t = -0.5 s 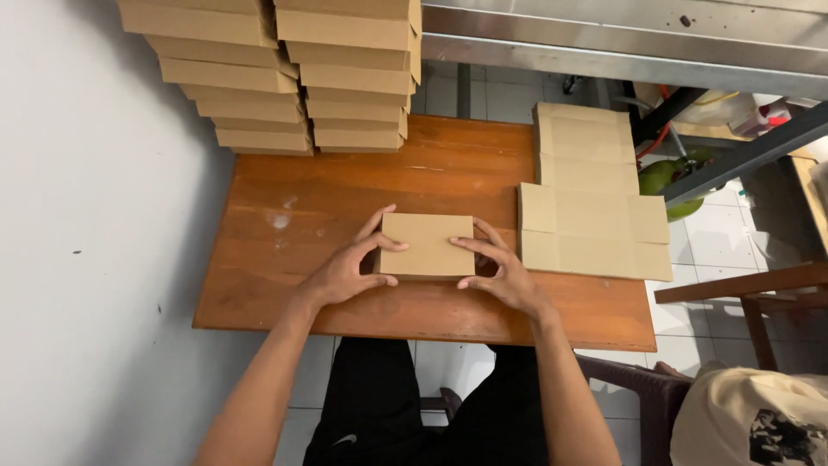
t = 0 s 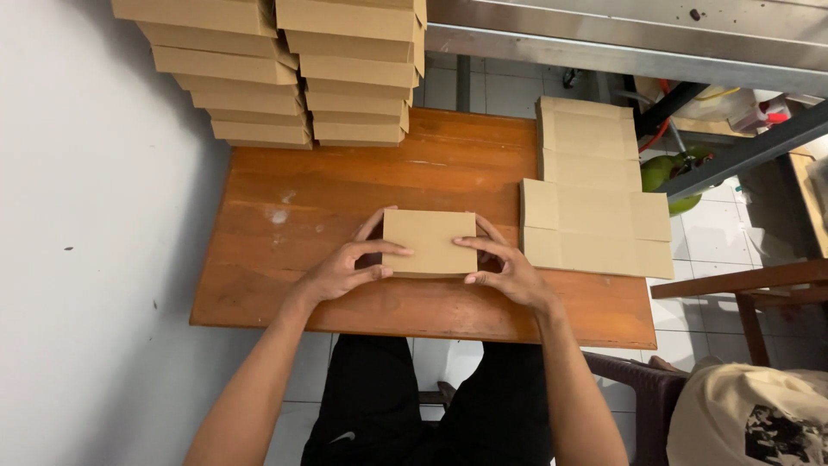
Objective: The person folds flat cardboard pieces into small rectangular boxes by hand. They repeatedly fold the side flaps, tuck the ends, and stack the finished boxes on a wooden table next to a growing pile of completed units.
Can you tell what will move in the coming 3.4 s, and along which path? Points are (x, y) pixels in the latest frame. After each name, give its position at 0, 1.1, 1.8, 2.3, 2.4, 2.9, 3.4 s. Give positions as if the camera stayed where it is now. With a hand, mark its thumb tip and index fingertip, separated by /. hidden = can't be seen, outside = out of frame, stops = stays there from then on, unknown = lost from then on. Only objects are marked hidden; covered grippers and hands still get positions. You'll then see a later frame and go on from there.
folded brown cardboard box: (430, 243) (430, 245) (430, 260) outside outside outside outside
left hand: (393, 275)/(409, 254) (393, 285)/(404, 258) (392, 310)/(390, 224) (379, 279)/(375, 250) (377, 276)/(376, 250) (374, 270)/(374, 247) (371, 267)/(373, 245)
right hand: (462, 284)/(457, 240) (463, 284)/(459, 249) (464, 301)/(463, 261) (555, 27)/outside outside outside outside

